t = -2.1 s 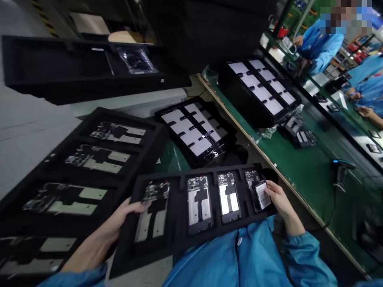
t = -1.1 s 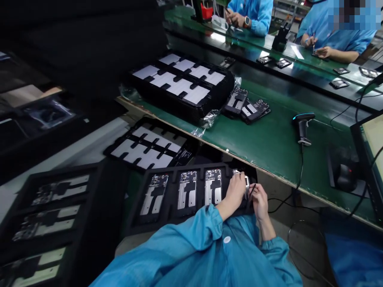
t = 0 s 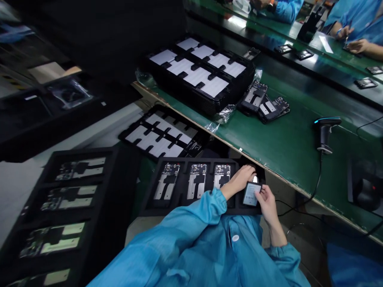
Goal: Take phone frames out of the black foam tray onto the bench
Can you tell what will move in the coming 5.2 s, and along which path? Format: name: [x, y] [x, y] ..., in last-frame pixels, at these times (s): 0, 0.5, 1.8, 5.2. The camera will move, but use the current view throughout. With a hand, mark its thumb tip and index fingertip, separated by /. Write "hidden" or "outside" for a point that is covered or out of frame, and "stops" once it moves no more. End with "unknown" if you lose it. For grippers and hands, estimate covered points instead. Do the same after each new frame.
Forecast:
black foam tray with four phone frames: [205, 187] [205, 187] [228, 186] [232, 180]
white-labelled phone battery: [252, 195] [250, 185] [268, 203] [268, 203]
left hand: [256, 174]/[255, 174] [250, 167]/[253, 166] [174, 177]/[171, 166] [219, 54]/[215, 55]
right hand: [256, 190]/[257, 186] [255, 181]/[254, 175] [274, 204]/[277, 204] [248, 182]/[242, 173]

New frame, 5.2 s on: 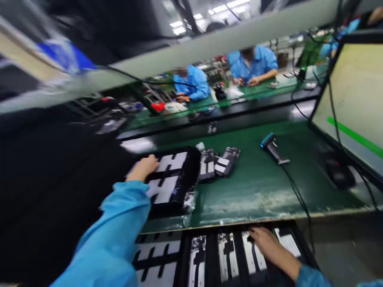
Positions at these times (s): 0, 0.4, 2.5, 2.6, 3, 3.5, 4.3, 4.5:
white-labelled phone battery: hidden [127, 189] [252, 260] [253, 267] stops
white-labelled phone battery: hidden hidden hidden [111, 161] outside outside outside outside
left hand: [162, 161]/[159, 164] [130, 189]/[117, 173] unknown
right hand: [258, 243]/[247, 237] [255, 240]/[252, 241] [252, 259]/[245, 240] [246, 264]/[240, 244] [226, 265]/[219, 253] [232, 268]/[220, 246] [222, 241]/[225, 244] [221, 241]/[223, 243]

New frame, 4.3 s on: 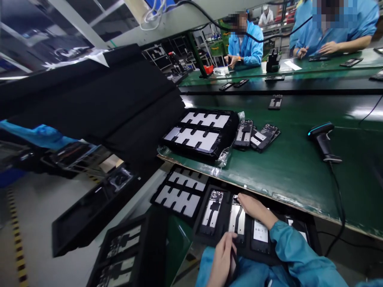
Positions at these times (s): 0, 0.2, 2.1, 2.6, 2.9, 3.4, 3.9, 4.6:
white-labelled phone battery: [232, 255] [221, 254] hidden [246, 222] stops
white-labelled phone battery: hidden hidden [177, 127] [173, 152] [169, 177] [214, 216] [211, 213] [212, 209]
black phone frame: [275, 102] [275, 102] hidden [299, 165] [293, 179] [287, 159] stops
left hand: [226, 234]/[233, 236] [225, 238]/[227, 227] [180, 134]/[177, 131] [175, 124]/[173, 127] [166, 165]/[174, 167] [217, 202]/[215, 205] [212, 193]/[215, 201] [213, 205]/[217, 198]

